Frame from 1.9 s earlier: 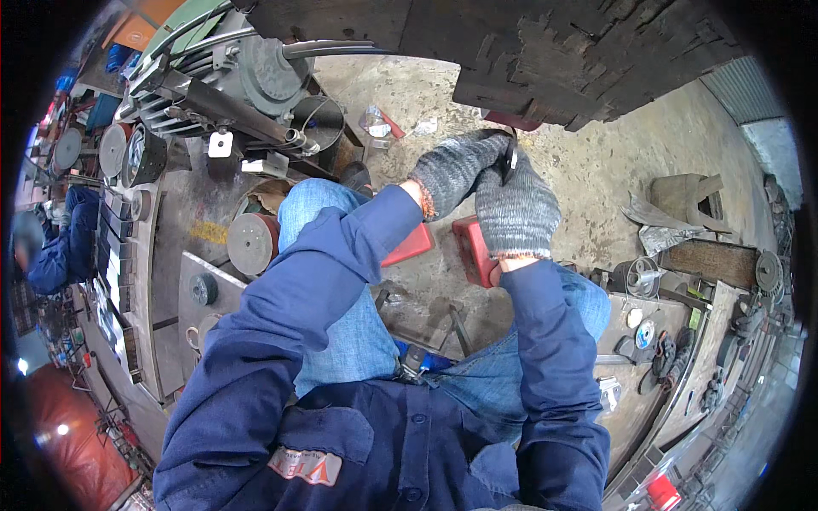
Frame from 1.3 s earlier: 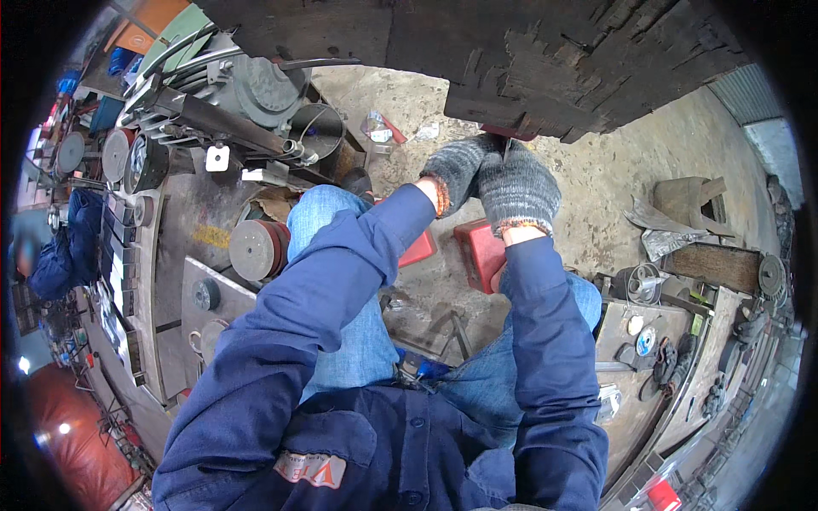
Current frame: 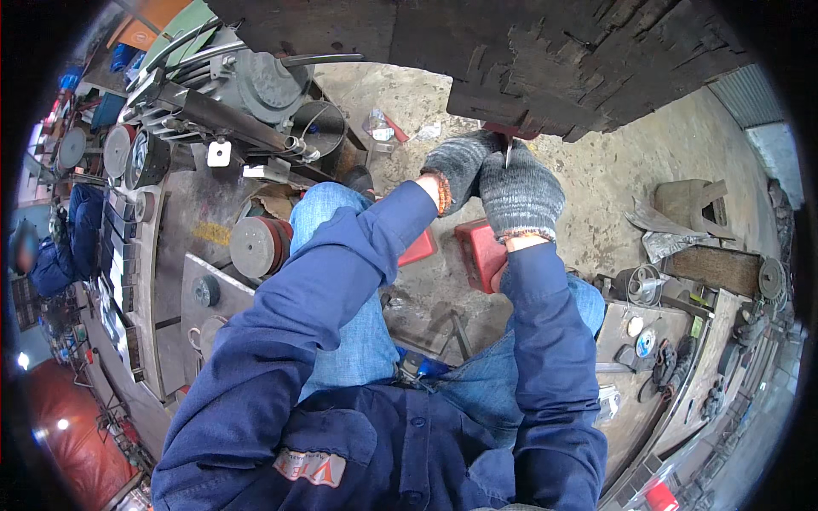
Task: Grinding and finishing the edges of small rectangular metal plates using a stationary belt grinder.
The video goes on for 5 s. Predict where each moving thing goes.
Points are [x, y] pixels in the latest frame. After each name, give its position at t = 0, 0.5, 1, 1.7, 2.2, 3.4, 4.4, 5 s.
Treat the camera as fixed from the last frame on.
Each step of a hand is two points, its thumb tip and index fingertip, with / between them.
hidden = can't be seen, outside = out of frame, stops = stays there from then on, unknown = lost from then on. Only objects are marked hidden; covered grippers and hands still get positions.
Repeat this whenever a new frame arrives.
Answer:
small metal plate: [509, 153] [504, 150] [498, 181] [514, 164] [510, 152] [505, 182] [508, 153] [506, 147]
left hand: [498, 173]/[512, 148] [506, 168]/[516, 149] [491, 177]/[498, 156] [503, 156]/[519, 155] [503, 145]/[518, 147] [497, 172]/[508, 167] [492, 160]/[503, 150] [492, 160]/[500, 143]
right hand: [499, 155]/[509, 152] [502, 156]/[513, 151] [496, 203]/[502, 179] [498, 174]/[515, 153] [501, 158]/[509, 151] [486, 194]/[501, 177] [485, 168]/[504, 150] [488, 162]/[504, 145]

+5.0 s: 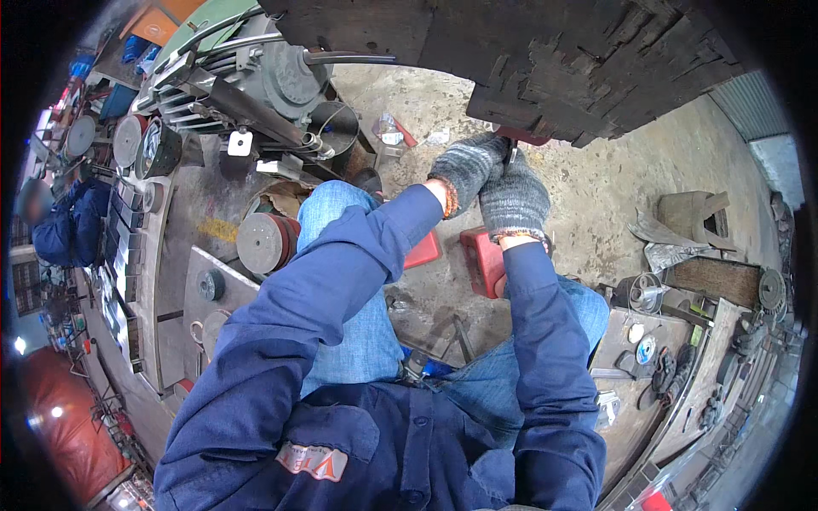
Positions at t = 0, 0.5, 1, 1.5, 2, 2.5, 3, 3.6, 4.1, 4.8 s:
small metal plate: [513, 152] [521, 204] [521, 179] [521, 155] [521, 163] [509, 172] [503, 327] [488, 353] [617, 410] [575, 463]
left hand: [499, 163]/[506, 148] [516, 198]/[525, 174] [501, 183]/[518, 168] [509, 161]/[513, 152] [515, 154]/[521, 157] [500, 169]/[510, 165] [485, 373]/[491, 296] [481, 422]/[501, 314] [470, 254]/[492, 211] [446, 226]/[460, 212]
right hand: [495, 166]/[511, 150] [505, 211]/[522, 172] [504, 195]/[520, 170] [499, 169]/[514, 160] [501, 177]/[516, 163] [498, 191]/[506, 177] [514, 339]/[494, 308] [454, 354]/[453, 325] [613, 425]/[615, 409] [571, 473]/[574, 466]

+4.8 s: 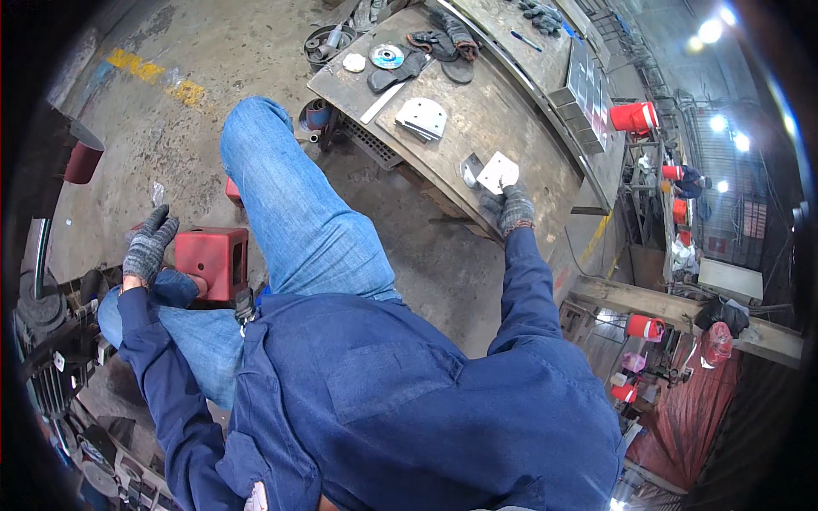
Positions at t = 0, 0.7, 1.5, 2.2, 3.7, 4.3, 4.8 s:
small metal plate: [498, 172] [490, 170] [467, 172] [466, 165] hidden hidden hidden
small metal plate: [423, 116] [423, 116] [423, 116] [423, 116] [173, 111] [129, 172] [123, 165]
left hand: [170, 230]/[170, 213] [169, 231]/[168, 216] [167, 242]/[174, 226] [161, 254]/[170, 236] [169, 161]/[156, 137] [127, 179]/[135, 164] [131, 176]/[127, 162]
right hand: [506, 181]/[503, 175] [502, 170]/[495, 168] [471, 179]/[471, 172] [461, 174]/[452, 170] [164, 116]/[165, 123] [126, 192]/[136, 168] [115, 180]/[124, 159]

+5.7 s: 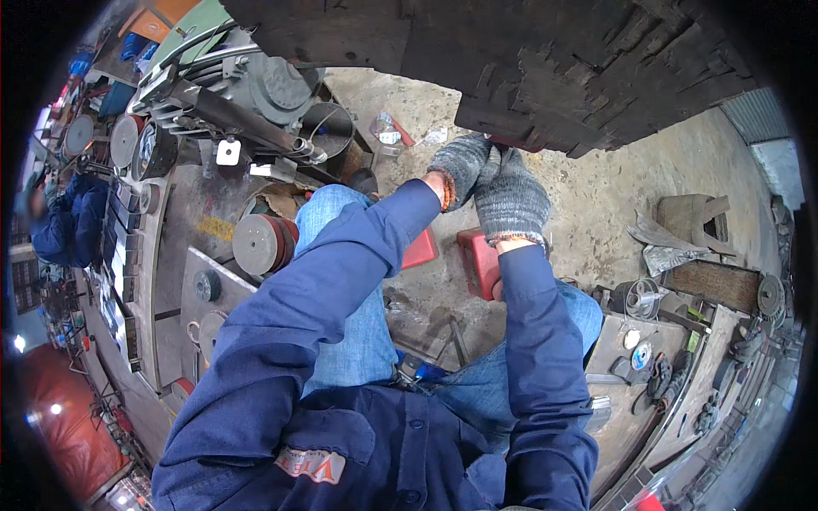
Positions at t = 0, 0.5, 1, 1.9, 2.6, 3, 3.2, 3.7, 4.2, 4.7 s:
small metal plate: [501, 153] [510, 163] [504, 193] [504, 154] [503, 153] [504, 185] [502, 207] [495, 161] [489, 151] [488, 178]
left hand: [497, 161]/[497, 148] [495, 171]/[505, 154] [499, 188]/[516, 176] [501, 161]/[499, 149] [501, 156]/[498, 149] [498, 183]/[513, 168] [493, 190]/[514, 181] [482, 170]/[500, 163] [484, 161]/[492, 147] [485, 167]/[501, 166]
right hand: [489, 153]/[503, 148] [494, 180]/[510, 161] [486, 217]/[509, 190] [498, 154]/[508, 156] [498, 153]/[509, 155] [489, 208]/[520, 173] [479, 224]/[509, 193] [481, 184]/[498, 182] [484, 156]/[494, 165] [473, 197]/[497, 174]

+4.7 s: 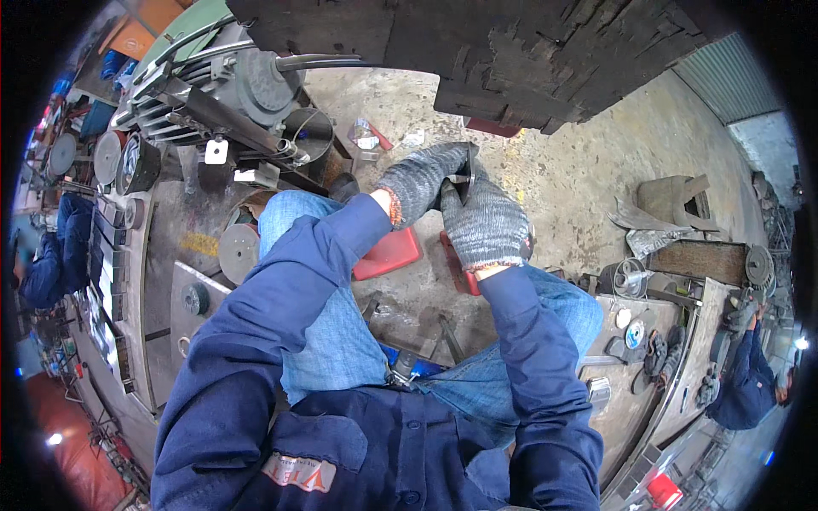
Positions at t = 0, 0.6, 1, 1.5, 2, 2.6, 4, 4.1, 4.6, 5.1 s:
small metal plate: [468, 172] [472, 145] [477, 156] [473, 145] [490, 188] [493, 159] [496, 186] [495, 189] [475, 176] [480, 160]
left hand: [464, 159]/[480, 157] [461, 154]/[470, 142] [464, 156]/[475, 147] [460, 152]/[470, 138] [477, 184]/[494, 162] [480, 158]/[493, 157] [478, 188]/[492, 164] [480, 192]/[495, 168] [464, 156]/[475, 154] [468, 148]/[482, 149]
right hand: [454, 188]/[476, 165] [456, 159]/[473, 154] [460, 162]/[474, 162] [453, 160]/[473, 154] [467, 208]/[493, 168] [477, 175]/[493, 163] [475, 204]/[499, 164] [476, 206]/[497, 167] [455, 186]/[475, 166] [464, 170]/[480, 156]

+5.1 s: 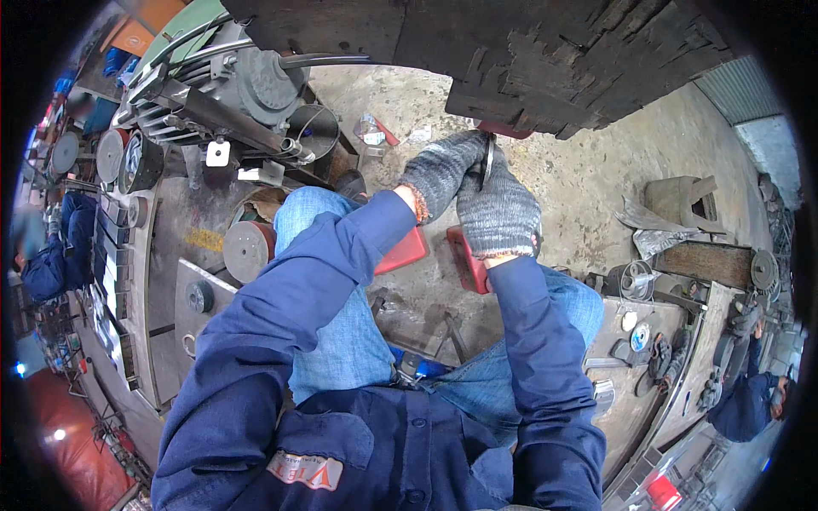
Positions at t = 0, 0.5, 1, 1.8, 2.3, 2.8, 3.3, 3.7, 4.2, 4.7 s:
small metal plate: [488, 160] [490, 152] [482, 157] [495, 207] [501, 182] [499, 156] [501, 150] [501, 154] [496, 149] [483, 174]
left hand: [476, 147]/[490, 148] [476, 153]/[489, 149] [477, 148]/[490, 147] [488, 189]/[495, 166] [488, 169]/[504, 155] [492, 163]/[500, 152] [490, 165]/[500, 155] [490, 166]/[500, 153] [497, 155]/[499, 150] [480, 171]/[471, 158]
right hand: [472, 170]/[488, 155] [473, 158]/[485, 154] [467, 168]/[485, 147] [476, 213]/[493, 169] [482, 194]/[500, 162] [485, 167]/[500, 147] [486, 164]/[499, 157] [487, 165]/[501, 151] [489, 155]/[500, 154] [473, 207]/[510, 173]

